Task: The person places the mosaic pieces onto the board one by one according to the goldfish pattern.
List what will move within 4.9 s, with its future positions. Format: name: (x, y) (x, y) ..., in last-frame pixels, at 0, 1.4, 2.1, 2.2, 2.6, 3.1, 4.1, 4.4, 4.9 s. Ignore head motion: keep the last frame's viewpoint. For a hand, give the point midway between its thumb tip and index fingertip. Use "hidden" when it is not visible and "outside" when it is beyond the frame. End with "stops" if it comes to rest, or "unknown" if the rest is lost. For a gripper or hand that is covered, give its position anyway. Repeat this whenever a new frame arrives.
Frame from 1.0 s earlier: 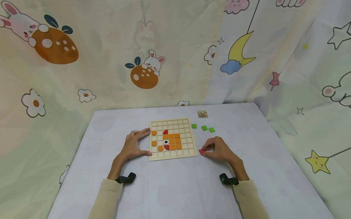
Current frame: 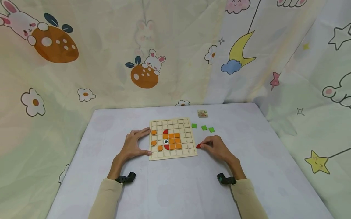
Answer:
red quarter-circle mosaic tile: (199, 146) (187, 145) stops
right hand: (201, 148) (189, 143) (187, 145) (187, 145) (187, 145) (185, 145) (197, 136) (209, 131) (216, 130)

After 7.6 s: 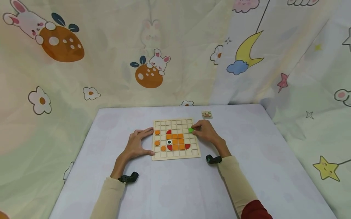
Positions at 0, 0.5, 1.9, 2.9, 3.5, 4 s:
green square mosaic tile: (208, 129) (208, 129) (186, 130) stops
green square mosaic tile: (198, 127) (198, 127) hidden (198, 127) (189, 125) (186, 126)
right hand: (193, 131) (206, 130) (189, 131) (201, 127) (191, 125) (189, 125)

